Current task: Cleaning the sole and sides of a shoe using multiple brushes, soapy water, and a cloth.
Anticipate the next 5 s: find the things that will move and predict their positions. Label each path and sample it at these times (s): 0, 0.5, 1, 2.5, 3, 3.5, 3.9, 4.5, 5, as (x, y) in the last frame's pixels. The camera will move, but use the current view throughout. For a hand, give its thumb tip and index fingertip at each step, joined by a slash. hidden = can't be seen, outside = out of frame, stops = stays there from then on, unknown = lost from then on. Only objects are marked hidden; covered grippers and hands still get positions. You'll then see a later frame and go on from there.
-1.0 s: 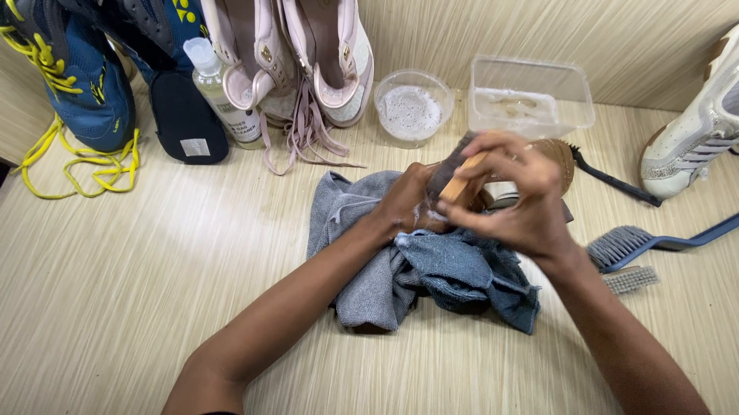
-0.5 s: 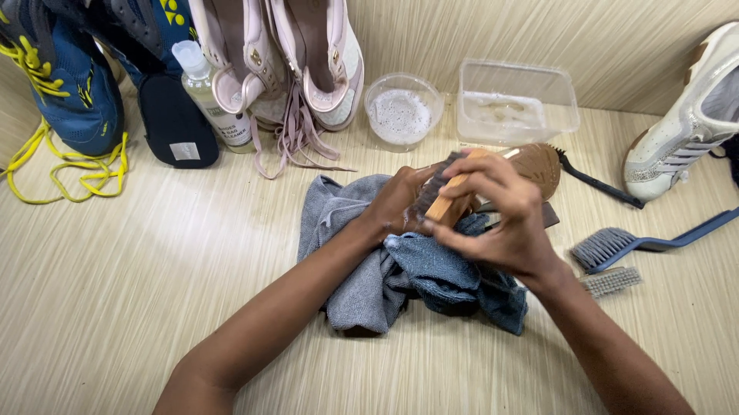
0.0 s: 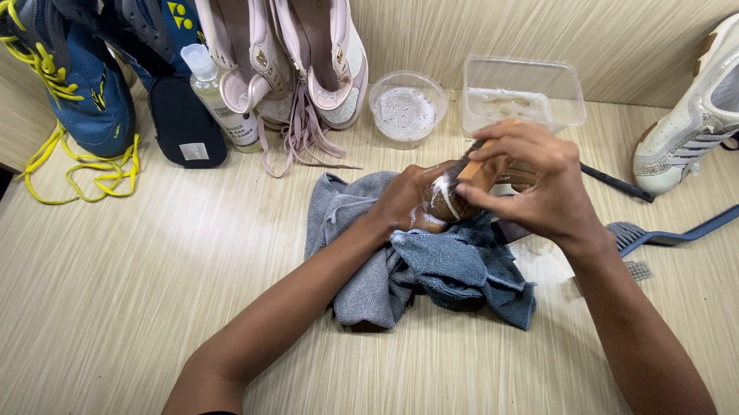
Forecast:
wooden brush with dark bristles: (479, 165) (505, 161) (491, 170) (508, 158) (494, 174) (554, 163) (592, 182) (593, 208) (593, 208)
blue cloth: (464, 271) (464, 271) (464, 271) (464, 271) (464, 271) (464, 271) (464, 271) (464, 271) (565, 186)
left hand: (463, 226)/(469, 164) (446, 217)/(471, 166) (457, 215)/(469, 160) (451, 215)/(471, 166) (450, 212)/(466, 171) (456, 215)/(475, 162) (470, 213)/(473, 157) (469, 216)/(475, 157) (472, 218)/(483, 158)
right hand: (458, 190)/(473, 162) (467, 181)/(483, 159) (447, 191)/(466, 163) (465, 176)/(486, 150) (454, 186)/(470, 160) (540, 154)/(555, 166) (609, 145)/(588, 174) (461, 266)/(455, 236) (584, 145)/(625, 134)

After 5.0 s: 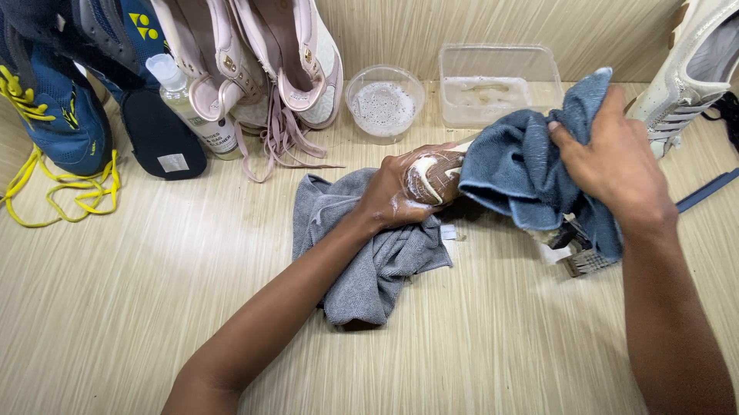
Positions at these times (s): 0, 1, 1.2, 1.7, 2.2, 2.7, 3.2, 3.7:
brown-soled sneaker: (460, 169) (476, 161) (482, 157) (478, 160) (482, 161) (480, 158) (478, 162) (475, 161)
blue cloth: (543, 167) (414, 222) (442, 175) (436, 206) (435, 200) (429, 204) (409, 229) (408, 242)
left hand: (452, 207)/(458, 147) (443, 186)/(453, 148) (442, 207)/(448, 160) (439, 196)/(454, 149) (440, 201)/(454, 145) (442, 191)/(455, 144) (439, 184)/(455, 146) (442, 201)/(455, 147)
right hand: (557, 124)/(597, 111) (402, 250)/(408, 212) (438, 192)/(451, 134) (408, 228)/(441, 176) (414, 225)/(443, 156) (407, 227)/(437, 157) (392, 267)/(414, 194) (392, 285)/(400, 215)

